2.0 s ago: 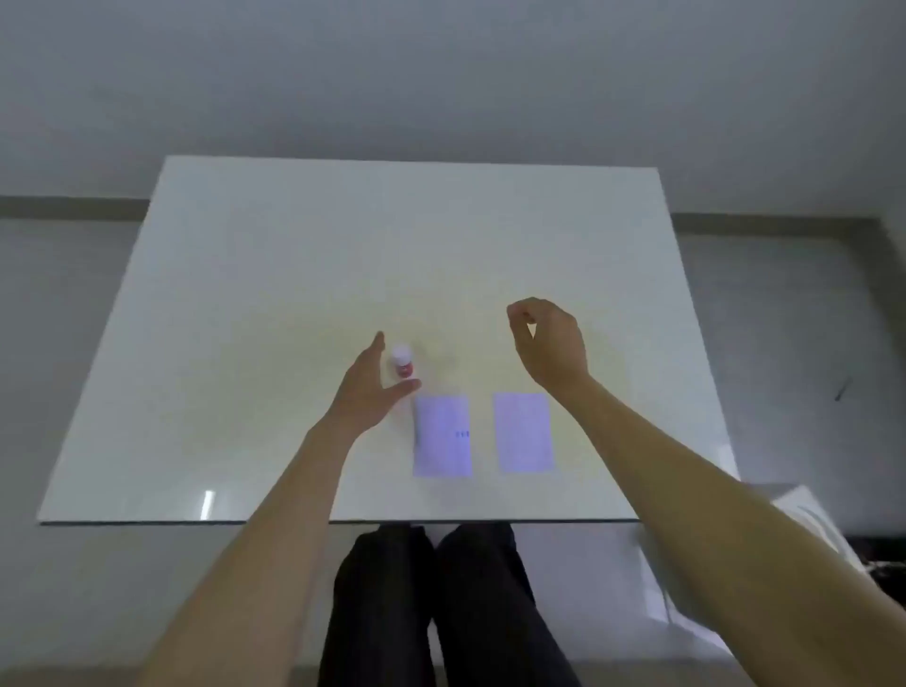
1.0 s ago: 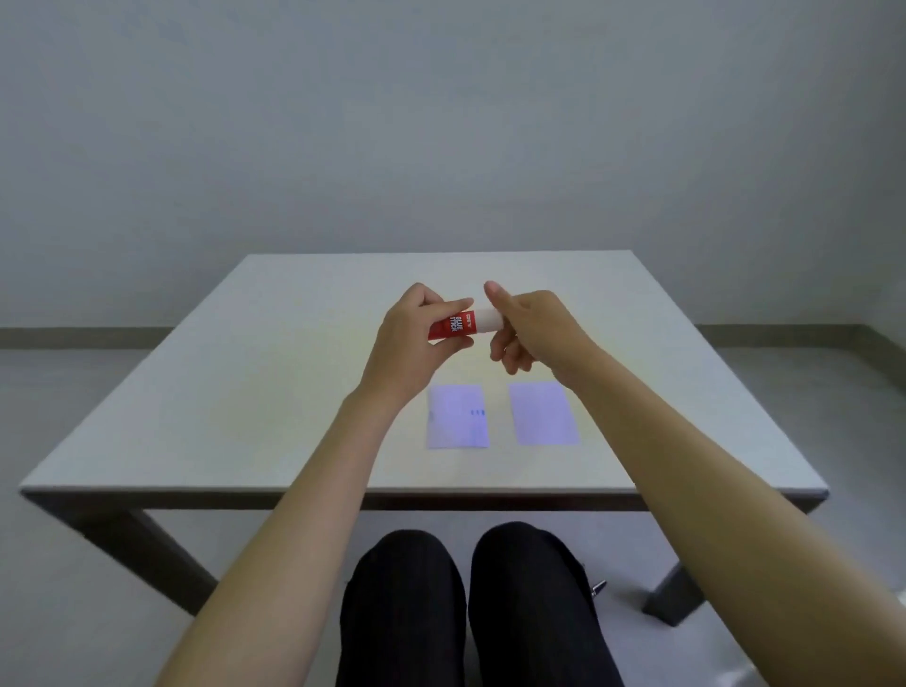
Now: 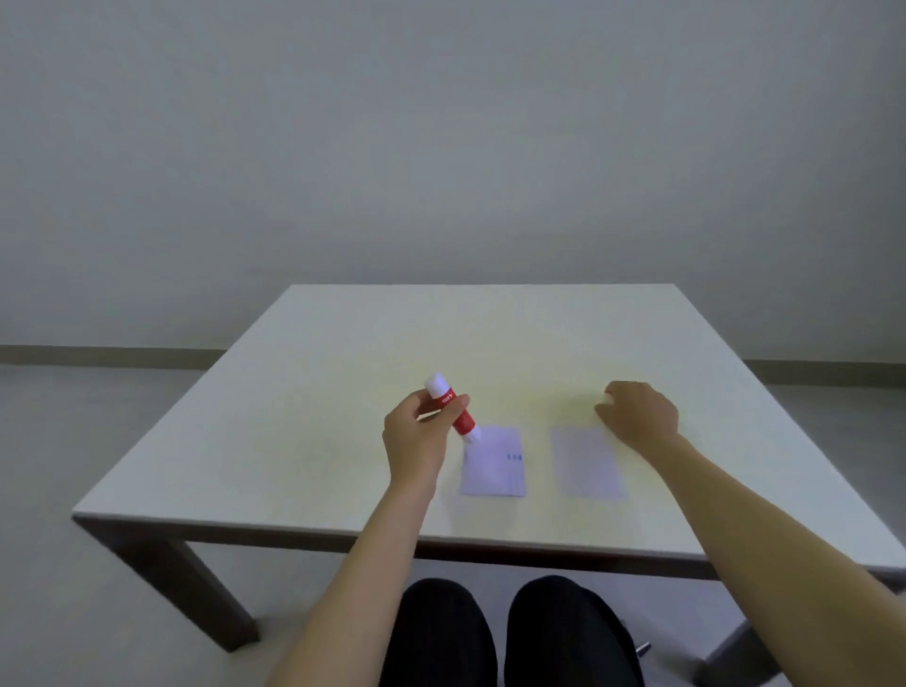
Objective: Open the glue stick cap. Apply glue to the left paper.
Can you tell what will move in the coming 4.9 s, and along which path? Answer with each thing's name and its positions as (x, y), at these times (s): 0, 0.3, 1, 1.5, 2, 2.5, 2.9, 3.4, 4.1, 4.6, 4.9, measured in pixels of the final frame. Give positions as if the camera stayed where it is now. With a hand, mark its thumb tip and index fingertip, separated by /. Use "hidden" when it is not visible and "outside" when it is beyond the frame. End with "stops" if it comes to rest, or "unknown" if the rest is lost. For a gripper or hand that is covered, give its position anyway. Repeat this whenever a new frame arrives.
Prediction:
red and white glue stick: (454, 409) (478, 389) (501, 399) (507, 411) (508, 410) (557, 413) (499, 425) (494, 453) (523, 447) (543, 468) (534, 453)
white glue stick cap: (593, 388) (613, 403) stops
left hand: (464, 395)/(455, 395) (492, 369)/(472, 384) (519, 378)/(497, 392) (525, 395)/(507, 404) (518, 396)/(511, 402) (471, 464)/(457, 410) (481, 481)/(471, 416) stops
right hand: (607, 405)/(612, 397) (516, 409)/(516, 380) (530, 402)/(524, 426) (534, 404)/(536, 445) (541, 397)/(532, 442) (564, 400)/(565, 408) (490, 425)/(493, 422) (491, 456)/(485, 451) (518, 453)/(515, 446) (547, 474)/(534, 471) (533, 458)/(524, 455)

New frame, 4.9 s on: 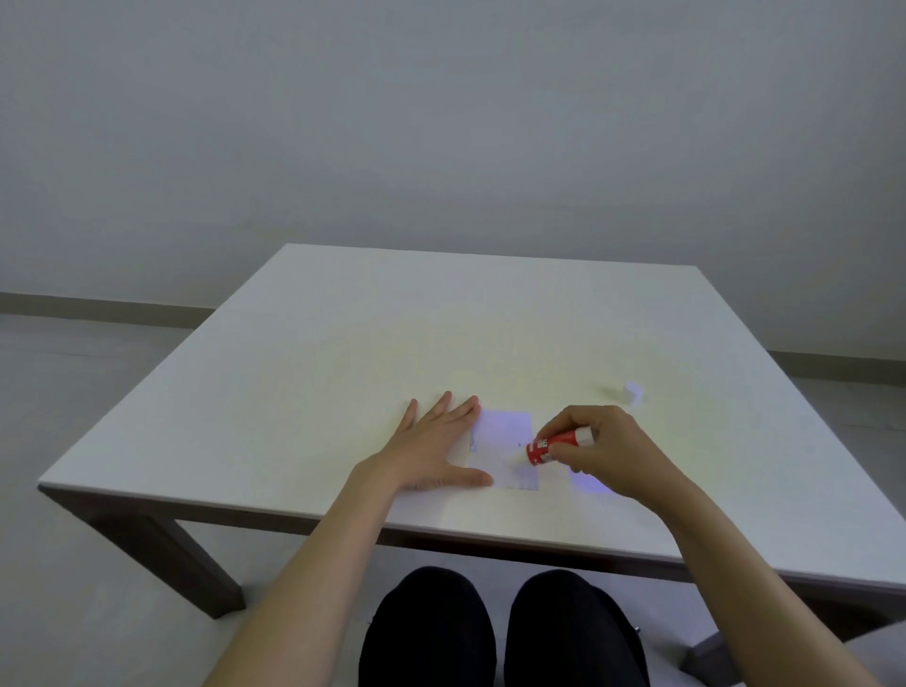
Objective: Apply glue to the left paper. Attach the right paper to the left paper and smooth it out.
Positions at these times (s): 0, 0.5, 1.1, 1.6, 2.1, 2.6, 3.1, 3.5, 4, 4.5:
red and white glue stick: (552, 446) (509, 442) (554, 436) (534, 444) (518, 418) (443, 359) stops
white paper slip with printed text: (504, 450) (504, 450) (504, 450) (504, 450) (504, 450) (509, 449) (505, 471) (555, 408) (603, 406) (603, 443)
left hand: (490, 475)/(477, 398) (491, 476)/(476, 398) (492, 476)/(479, 399) (490, 477)/(483, 402) (514, 414)/(522, 396) (452, 345)/(449, 357) (445, 355)/(441, 373) (470, 386)/(485, 403) (576, 410)/(557, 389) (581, 443)/(547, 406)
right hand: (550, 451)/(540, 447) (508, 441)/(501, 436) (550, 434)/(547, 426) (537, 441)/(527, 434) (533, 418)/(525, 399) (470, 532)/(495, 513) (491, 549)/(501, 552) (599, 408)/(593, 411) (646, 415)/(635, 428) (642, 462)/(644, 474)

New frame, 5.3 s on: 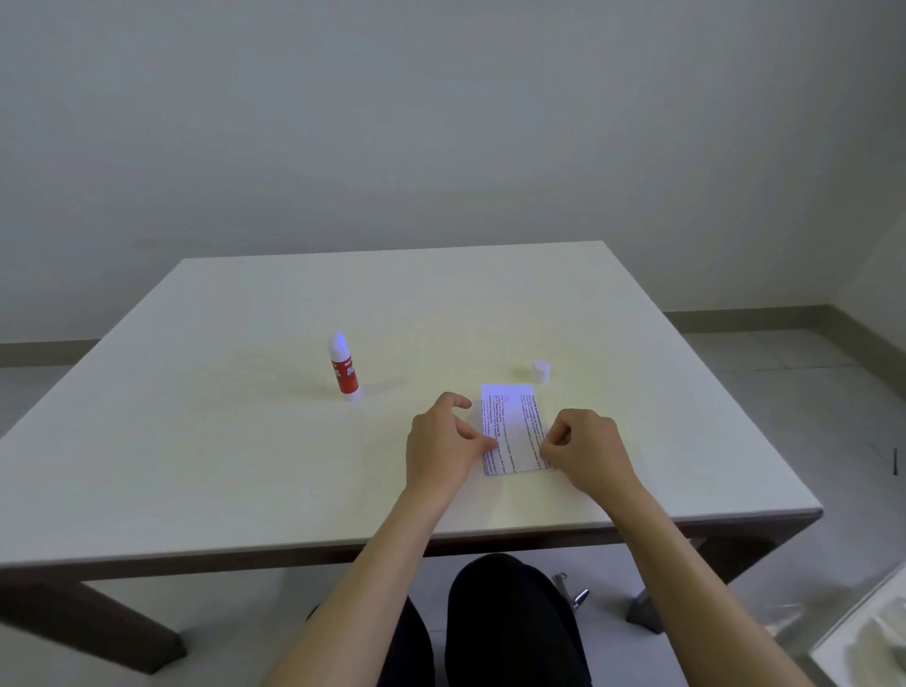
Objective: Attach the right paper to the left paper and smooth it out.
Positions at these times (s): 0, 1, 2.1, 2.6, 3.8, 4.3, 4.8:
white paper slip with printed text: (512, 429) (458, 434) (450, 441) stops
left hand: (492, 436)/(469, 402) (452, 460)/(444, 396) (454, 470)/(443, 392) (453, 467)/(441, 392) (450, 471)/(443, 394) (450, 473)/(443, 395) (338, 371)/(316, 355)
right hand: (555, 448)/(552, 450) (498, 463)/(477, 430) (449, 429)/(462, 389) (451, 437)/(477, 388) (441, 443)/(451, 387) (444, 511)/(449, 429) (433, 524)/(438, 442)

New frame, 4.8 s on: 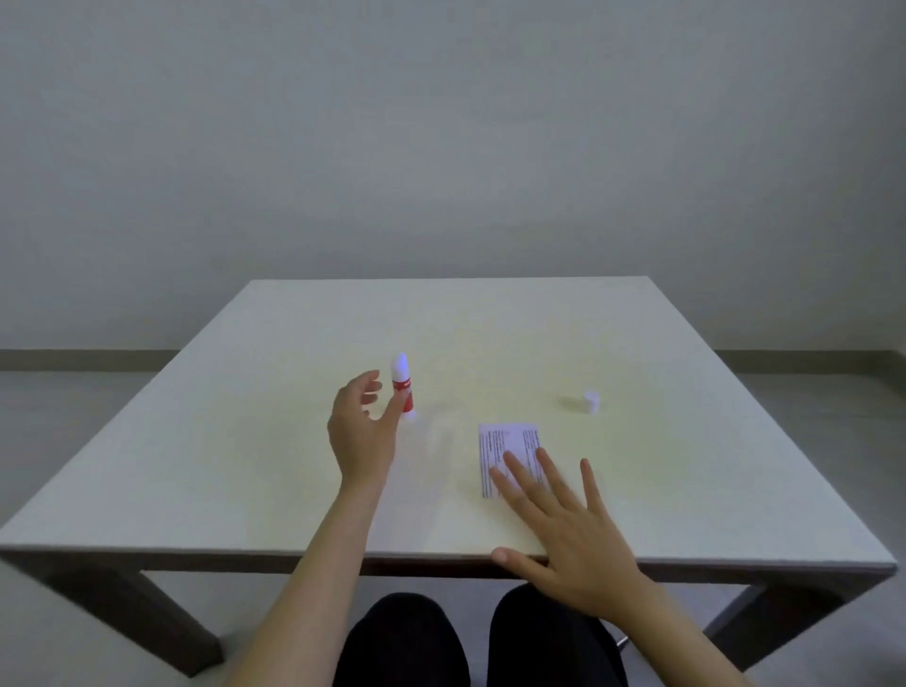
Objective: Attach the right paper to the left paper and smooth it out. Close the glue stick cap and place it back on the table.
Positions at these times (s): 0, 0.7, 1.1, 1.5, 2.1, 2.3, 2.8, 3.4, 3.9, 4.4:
red and white glue stick: (403, 388) (506, 383) (517, 394) (514, 397) (509, 404) (496, 411) (475, 414) (484, 419) stops
white glue stick cap: (590, 402) (590, 402) (590, 402) (590, 402) (590, 402) (590, 402) (567, 394) (515, 400) (516, 415) (501, 409)
left hand: (401, 391)/(380, 374) (506, 369)/(518, 374) (524, 386)/(523, 383) (518, 386)/(517, 388) (514, 388)/(508, 388) (508, 397)/(495, 390) (499, 421)/(479, 411) (512, 426)/(494, 404) (508, 421)/(496, 404) (504, 424)/(494, 411)
right hand: (490, 544)/(494, 464) (534, 400)/(499, 433) (526, 435)/(542, 426) (522, 426)/(530, 431) (515, 436)/(538, 441) (494, 455)/(526, 417) (568, 399)/(561, 381) (515, 405)/(505, 381) (508, 418)/(507, 408) (504, 399)/(536, 437)

